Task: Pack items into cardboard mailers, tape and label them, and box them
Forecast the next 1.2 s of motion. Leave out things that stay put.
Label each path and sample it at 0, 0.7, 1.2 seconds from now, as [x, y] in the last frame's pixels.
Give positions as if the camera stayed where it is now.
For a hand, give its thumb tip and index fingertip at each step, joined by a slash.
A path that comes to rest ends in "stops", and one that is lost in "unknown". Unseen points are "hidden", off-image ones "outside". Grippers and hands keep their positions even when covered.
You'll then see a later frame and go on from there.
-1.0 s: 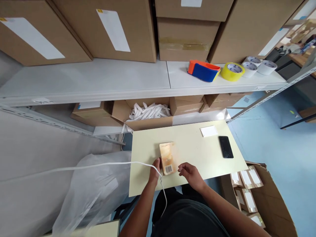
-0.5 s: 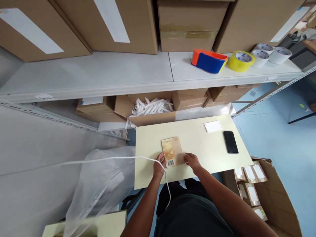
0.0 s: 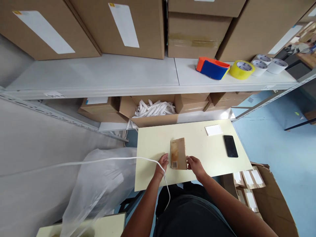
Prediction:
small tan product box with green print: [178, 154] [154, 149] [145, 137]
left hand: [167, 156]/[166, 153] [157, 162]/[155, 149] [146, 149]/[147, 137]
right hand: [186, 156]/[185, 161] [188, 161]/[187, 164] [203, 136]/[201, 135]

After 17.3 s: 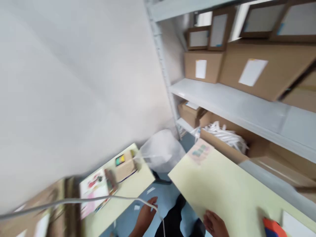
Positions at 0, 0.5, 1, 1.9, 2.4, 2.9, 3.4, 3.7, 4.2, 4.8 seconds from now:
cardboard mailer with old tape and torn labels: hidden hidden outside outside outside outside outside outside [237, 216] [235, 210]
left hand: [158, 205]/[159, 199] outside outside outside outside outside [103, 221]/[123, 192] [170, 235]/[178, 206] [196, 209]/[201, 200] [205, 191]/[205, 175]

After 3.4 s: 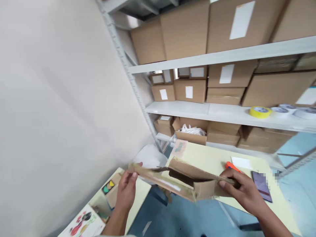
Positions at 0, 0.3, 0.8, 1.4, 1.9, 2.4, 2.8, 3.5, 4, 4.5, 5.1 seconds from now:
orange and blue tape dispenser: [232, 168] [232, 168] [232, 168] [232, 168] [232, 168] [232, 168] [232, 168] [234, 168] [215, 156] [210, 160] [198, 156]
cardboard mailer with old tape and torn labels: [183, 179] [202, 171] [206, 159] [205, 159] [204, 158] [201, 165] [200, 161] [201, 165] stops
left hand: [134, 173]/[138, 165] [172, 169]/[173, 162] [186, 167]/[188, 164] [187, 157]/[186, 151] [190, 150]/[186, 147] [188, 161]/[186, 155] [188, 159]/[186, 152] [190, 162]/[189, 158] [191, 163]/[191, 157] [198, 154]/[201, 157] [182, 153]/[183, 157]
right hand: [220, 181]/[221, 183] [228, 156]/[225, 156] [213, 141]/[218, 134] [225, 151]/[222, 151] [219, 152]/[219, 150] [217, 168]/[222, 162] [215, 164]/[220, 158] [234, 173]/[233, 171] [220, 157]/[222, 161] [214, 161]/[216, 164] [201, 158]/[203, 160]

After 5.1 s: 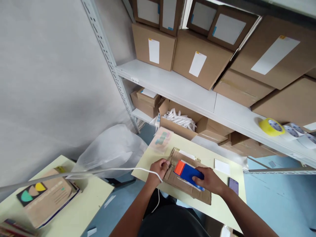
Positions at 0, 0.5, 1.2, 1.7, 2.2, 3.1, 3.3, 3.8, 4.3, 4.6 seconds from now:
orange and blue tape dispenser: [190, 174] [191, 174] [192, 175] [194, 174] [198, 175] [231, 189] [227, 188] stops
cardboard mailer with old tape and torn labels: [187, 176] [187, 176] [187, 176] [189, 175] [187, 174] [188, 172] stops
left hand: [166, 161]/[166, 165] [162, 157]/[160, 165] [164, 165]/[163, 160] [173, 173]/[167, 154] [178, 177]/[182, 154] [175, 171]/[181, 154] [177, 171]/[183, 152] [191, 193]/[201, 166] [193, 194]/[201, 168] [198, 197]/[204, 170]
right hand: [193, 179]/[194, 179] [197, 177]/[196, 177] [196, 178]/[197, 179] [197, 176]/[198, 178] [199, 178]/[201, 178] [227, 193]/[229, 192] [225, 191]/[227, 190] stops

